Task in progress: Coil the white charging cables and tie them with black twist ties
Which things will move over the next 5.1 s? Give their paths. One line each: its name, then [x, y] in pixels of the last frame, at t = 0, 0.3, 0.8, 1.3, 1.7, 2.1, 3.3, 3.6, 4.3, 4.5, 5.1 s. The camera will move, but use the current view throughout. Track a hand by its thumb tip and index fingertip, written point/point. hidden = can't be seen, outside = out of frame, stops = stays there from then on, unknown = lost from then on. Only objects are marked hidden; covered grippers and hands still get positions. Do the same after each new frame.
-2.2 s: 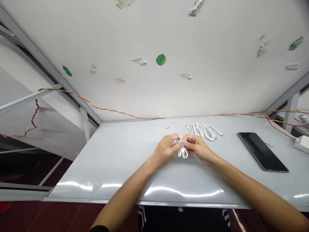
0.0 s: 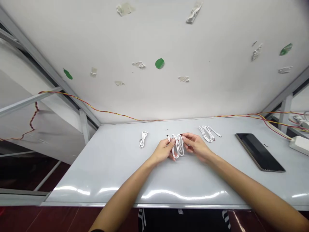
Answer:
white charging cable: [177, 146] [177, 146] [176, 143] [174, 145] [177, 146] [176, 154] [179, 141] [184, 154] [181, 145] [180, 144] [179, 143]
black twist tie: [199, 136] [199, 136] [199, 136] [199, 136] [199, 136] [199, 136] [199, 136] [199, 136] [198, 135] [198, 134] [183, 142]
left hand: [177, 139]/[179, 144] [167, 138]/[167, 138] [154, 135]/[155, 136] [179, 147]/[180, 145] [174, 142]/[174, 140] [97, 146]/[94, 148] [182, 144]/[184, 140] [187, 150]/[188, 156] [183, 147]/[180, 156] [182, 146]/[181, 155] [182, 145]/[181, 142]
right hand: [182, 137]/[180, 138] [182, 139]/[182, 139] [198, 128]/[197, 129] [180, 146]/[181, 147] [183, 139]/[184, 139] [259, 124]/[265, 130] [180, 139]/[177, 145] [180, 148]/[179, 151] [194, 130]/[195, 133] [201, 132]/[200, 134] [181, 140]/[181, 140]

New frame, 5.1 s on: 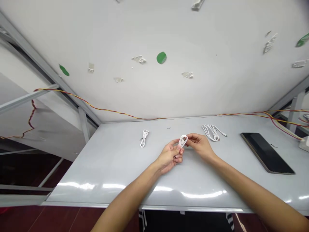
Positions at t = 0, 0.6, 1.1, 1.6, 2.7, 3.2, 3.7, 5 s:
black twist tie: [185, 142] [180, 145] [178, 144] [183, 148] [179, 145] hidden hidden [179, 146]
left hand: [184, 146]/[184, 142] [184, 146]/[183, 147] [183, 145]/[181, 138] [185, 148]/[188, 143] [183, 144]/[184, 152] [180, 146]/[184, 152] [181, 146]/[186, 150] [181, 149]/[178, 133]
right hand: [184, 140]/[184, 140] [188, 145]/[185, 148] [186, 147]/[181, 148] [190, 156]/[189, 161] [184, 148]/[181, 152] [184, 145]/[179, 146] [186, 145]/[179, 147] [182, 146]/[181, 147]

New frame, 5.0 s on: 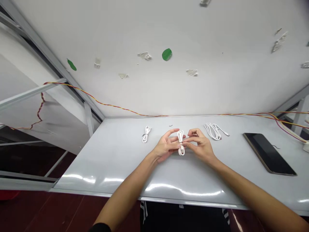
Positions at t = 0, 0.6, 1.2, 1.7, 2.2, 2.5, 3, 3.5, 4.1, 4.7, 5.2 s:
white charging cable: [181, 143] [182, 142] [155, 131] [153, 134] stops
white charging cable: [214, 131] [214, 131] [212, 132] [186, 144] [184, 141] [183, 141] [181, 138] [179, 138] [177, 135] [177, 140] [188, 145]
black twist tie: [181, 143] hidden hidden [154, 131] stops
left hand: [183, 146]/[180, 131] [179, 147]/[186, 149] [164, 138]/[164, 135] [177, 149]/[185, 148] [177, 148]/[181, 144] [187, 154]/[183, 149] [184, 150]/[183, 149] [186, 154]/[182, 151] [183, 145]/[185, 143] [165, 129]/[163, 130] [87, 146]/[87, 147]
right hand: [183, 143]/[182, 144] [184, 140]/[183, 140] [212, 132]/[217, 133] [193, 141]/[190, 144] [198, 149]/[188, 147] [195, 151]/[192, 151] [190, 146]/[189, 149] [186, 142]/[184, 145] [187, 142]/[181, 143] [203, 129]/[199, 131] [303, 136]/[294, 141]

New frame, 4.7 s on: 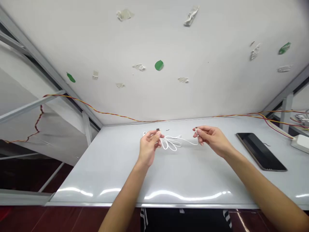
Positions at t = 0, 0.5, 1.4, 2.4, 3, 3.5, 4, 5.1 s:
white charging cable: [172, 142] [183, 147] [181, 147] [175, 142] [183, 151] [186, 156] [184, 154] [184, 144]
black twist tie: [201, 133] [201, 133] [201, 133] [201, 133] [201, 133] [201, 133] [201, 133] [189, 132]
left hand: [160, 133]/[159, 133] [85, 155]/[85, 155] [180, 141]/[183, 147] [183, 146]/[178, 138] [186, 145]/[189, 151] [191, 150]/[193, 159] [187, 148]/[186, 156] [184, 144]/[188, 148]
right hand: [196, 130]/[194, 133] [287, 132]/[281, 137] [178, 142]/[179, 147] [185, 134]/[181, 132] [185, 140]/[192, 151] [185, 138]/[191, 149] [183, 141]/[190, 152] [188, 134]/[190, 134]

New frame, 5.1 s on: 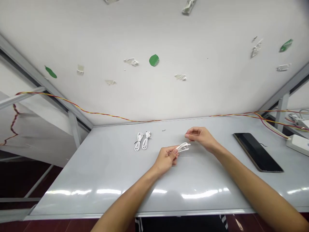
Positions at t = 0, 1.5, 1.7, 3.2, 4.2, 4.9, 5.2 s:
white charging cable: [182, 148] [179, 146] [178, 152] [181, 153] [181, 151] [184, 155] [183, 155]
black twist tie: [186, 134] [187, 135] [177, 147] [178, 145] [175, 148] [177, 148] [175, 151]
left hand: [181, 149]/[185, 151] [178, 147]/[181, 152] [182, 150]/[180, 159] [186, 153]/[181, 163] [175, 151]/[182, 152] [178, 154]/[182, 155] [177, 154]/[178, 160]
right hand: [185, 136]/[187, 136] [189, 131]/[189, 131] [182, 145]/[180, 146] [182, 145]/[179, 146] [181, 146]/[177, 150] [182, 148]/[178, 146] [181, 152]/[176, 151]

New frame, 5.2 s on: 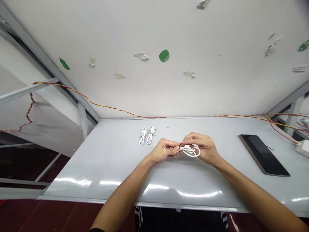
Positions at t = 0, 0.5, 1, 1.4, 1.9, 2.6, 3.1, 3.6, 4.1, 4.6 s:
white charging cable: [187, 150] [184, 141] [181, 137] [179, 136] [181, 139] [182, 143] [183, 142] [183, 138] stops
black twist tie: [181, 145] [178, 142] [176, 140] [175, 140] [176, 143] [176, 146] [178, 146] [179, 140] stops
left hand: [182, 149]/[183, 155] [180, 142]/[183, 139] [179, 139]/[180, 136] [177, 140]/[178, 141] [178, 142]/[178, 144] [180, 146]/[179, 148] [181, 149]/[179, 148] [179, 141]/[179, 139] [177, 142]/[181, 141] [180, 145]/[183, 144]
right hand: [186, 147]/[181, 145] [181, 142]/[179, 143] [180, 144]/[178, 141] [179, 144]/[176, 141] [179, 144]/[178, 142] [179, 148]/[178, 145] [180, 148]/[178, 145] [181, 142]/[181, 142] stops

